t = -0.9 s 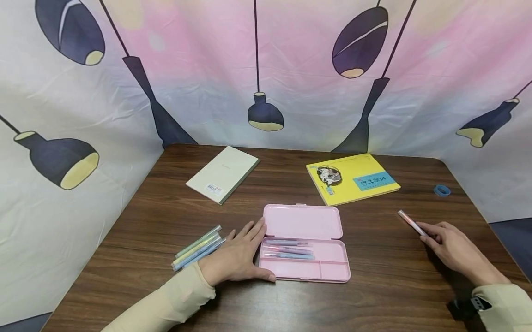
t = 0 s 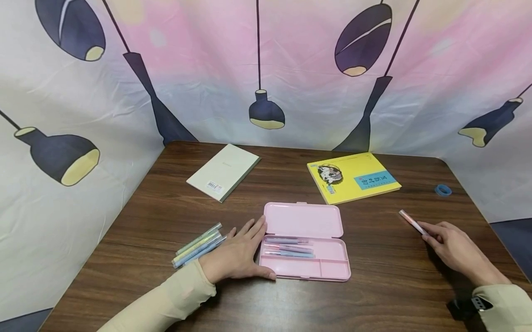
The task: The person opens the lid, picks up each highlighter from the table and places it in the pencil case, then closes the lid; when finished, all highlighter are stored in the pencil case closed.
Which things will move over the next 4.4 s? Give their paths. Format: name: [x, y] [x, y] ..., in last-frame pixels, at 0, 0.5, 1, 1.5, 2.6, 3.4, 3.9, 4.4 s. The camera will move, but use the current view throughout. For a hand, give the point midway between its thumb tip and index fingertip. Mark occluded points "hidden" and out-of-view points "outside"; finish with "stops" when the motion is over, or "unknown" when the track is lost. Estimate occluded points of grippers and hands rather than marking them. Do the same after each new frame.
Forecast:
orange-pink highlighter: [416, 226] [408, 222] [378, 215] [329, 219] [289, 246] stops
right hand: [415, 231] [407, 226] [378, 220] [328, 225] [285, 248] [295, 247] [320, 250] [326, 251]

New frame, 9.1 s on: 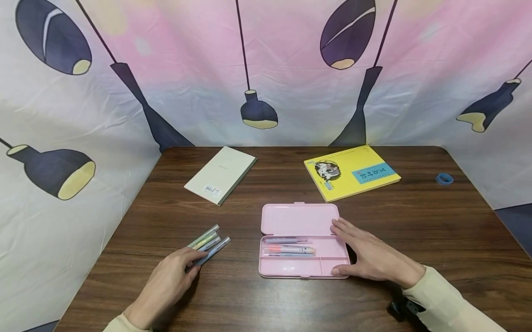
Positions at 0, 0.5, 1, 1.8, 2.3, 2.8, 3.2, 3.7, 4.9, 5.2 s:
green highlighter: [199, 240] [199, 240] [199, 240] [182, 225] [182, 225] [182, 225] [185, 224] [182, 223] [193, 221] [217, 218]
blue highlighter: [208, 255] [208, 254] [208, 254] [252, 242] stops
left hand: [196, 262] [196, 261] [195, 261] [207, 255] [195, 244] [169, 226] [169, 227] [170, 231] [177, 228] [201, 227]

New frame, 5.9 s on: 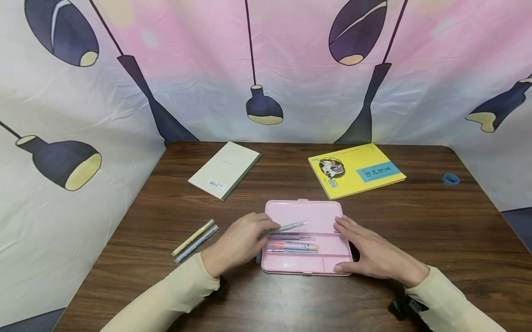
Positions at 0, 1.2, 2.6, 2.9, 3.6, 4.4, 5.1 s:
green highlighter: [281, 229] [289, 238] stops
blue highlighter: [258, 257] hidden [260, 237] [260, 238] [252, 233] [251, 232] [258, 229]
left hand: [266, 233] [275, 239] [256, 240] [254, 238] [244, 238] [241, 237] [250, 232]

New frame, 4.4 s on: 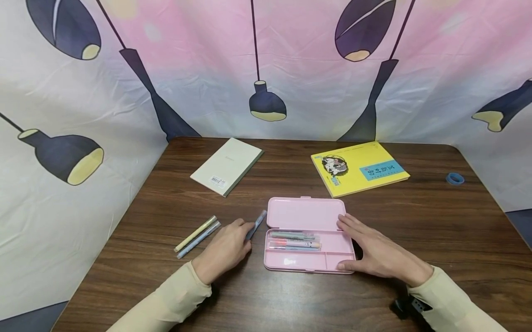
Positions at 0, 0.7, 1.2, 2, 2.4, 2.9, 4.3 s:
blue highlighter: [254, 230] [261, 227] [291, 247] [295, 261] stops
left hand: [243, 234] [253, 229] [280, 251] [283, 263] [283, 262] [270, 256] [183, 233]

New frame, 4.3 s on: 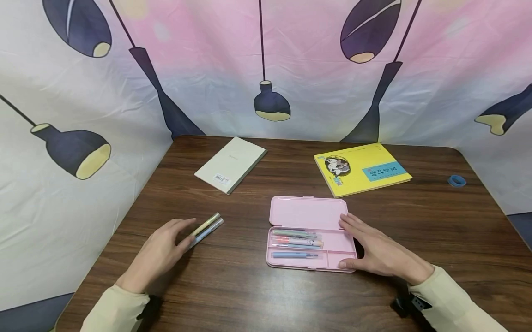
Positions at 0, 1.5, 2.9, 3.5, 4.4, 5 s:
yellow highlighter: [200, 230] [199, 228] [218, 226] [288, 247] [297, 259] [297, 261]
left hand: [187, 229] [187, 232] [204, 231] [270, 251] [283, 261] [284, 262]

